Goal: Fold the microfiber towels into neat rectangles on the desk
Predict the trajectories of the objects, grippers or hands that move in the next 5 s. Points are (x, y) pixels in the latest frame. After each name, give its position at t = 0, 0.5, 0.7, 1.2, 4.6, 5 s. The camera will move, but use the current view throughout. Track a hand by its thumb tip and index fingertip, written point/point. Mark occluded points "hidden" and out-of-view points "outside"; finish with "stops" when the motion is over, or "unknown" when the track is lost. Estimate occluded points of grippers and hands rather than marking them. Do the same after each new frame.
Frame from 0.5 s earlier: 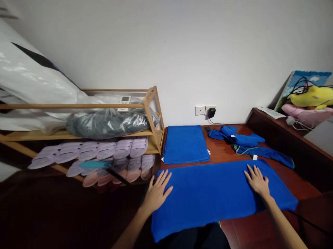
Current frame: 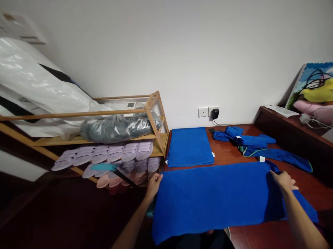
blue microfiber towel: (221, 198) (217, 192) (217, 188) (216, 188) (245, 205) (210, 243)
left hand: (163, 173)/(160, 180) (154, 160)/(154, 164) (161, 161)/(158, 158) (175, 180)/(172, 166) (182, 135)/(184, 130) (131, 158)/(144, 138)

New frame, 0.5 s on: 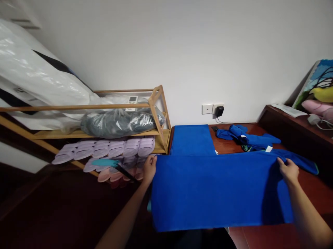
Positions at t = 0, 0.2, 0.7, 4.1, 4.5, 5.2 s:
blue microfiber towel: (221, 190) (221, 186) (220, 187) (269, 214) outside outside
left hand: (157, 156)/(156, 160) (163, 158)/(161, 155) (179, 177)/(175, 163) (197, 132)/(197, 127) (142, 159)/(154, 136) (76, 184)/(99, 168)

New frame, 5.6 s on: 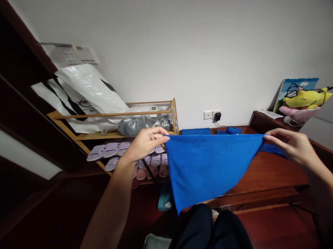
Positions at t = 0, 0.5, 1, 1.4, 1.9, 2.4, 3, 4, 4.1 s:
blue microfiber towel: (208, 166) (205, 176) (203, 173) (203, 175) (203, 180) (204, 180) (206, 174) (203, 161) (202, 162)
folded blue microfiber towel: (196, 131) (196, 131) (196, 131) (196, 131) (197, 140) (198, 146) (199, 142) hidden hidden
left hand: (171, 139)/(168, 139) (184, 145)/(181, 150) (185, 144)/(185, 142) (193, 155)/(191, 148) (193, 166)/(192, 156) (186, 167)/(187, 163) (182, 153)/(180, 153) (183, 134)/(184, 135) (183, 136)/(184, 137)
right hand: (266, 138)/(265, 138) (222, 143)/(223, 147) (216, 143)/(216, 144) (209, 153)/(211, 146) (212, 163)/(213, 154) (222, 167)/(221, 161) (234, 151)/(235, 152) (215, 131)/(216, 134) (214, 133)/(215, 136)

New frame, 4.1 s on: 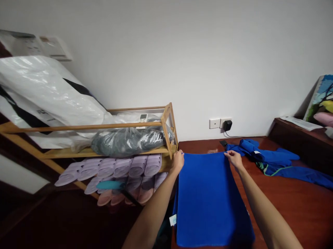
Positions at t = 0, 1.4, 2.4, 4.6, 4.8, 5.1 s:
blue microfiber towel: (209, 198) (211, 212) outside hidden hidden hidden
folded blue microfiber towel: hidden (205, 166) (218, 194) hidden hidden hidden
left hand: (183, 154)/(184, 154) (193, 209)/(192, 191) outside/(197, 238) outside/(199, 237) unknown
right hand: (225, 151)/(226, 155) (231, 208)/(231, 191) outside unknown

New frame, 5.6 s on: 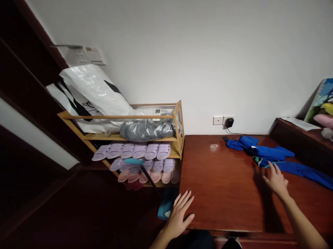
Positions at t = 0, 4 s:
blue towel with green trim: (302, 170) (270, 165)
right hand: (266, 173)/(271, 163) (235, 153)/(232, 145)

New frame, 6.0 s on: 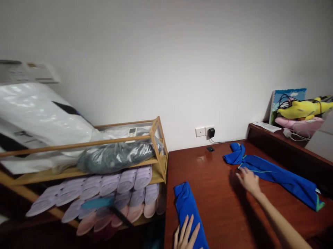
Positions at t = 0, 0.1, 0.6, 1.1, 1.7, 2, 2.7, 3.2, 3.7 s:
blue microfiber towel: (189, 214) (193, 223) (193, 229) (202, 230) (220, 237) (221, 228) (230, 226) (225, 231) (237, 228)
left hand: (200, 240)/(200, 224) (190, 237)/(192, 220) (180, 236)/(182, 226) outside/(214, 248) (203, 243)/(207, 242) outside/(206, 225) (204, 244)/(203, 221) (169, 243)/(175, 218) (165, 240)/(170, 219)
right hand: (238, 174)/(238, 172) (216, 196)/(216, 197) (195, 233)/(193, 239) (220, 214)/(219, 218) (244, 217)/(240, 198) (229, 217)/(228, 200) (250, 208)/(249, 192) (246, 210)/(247, 194) (265, 204)/(266, 194)

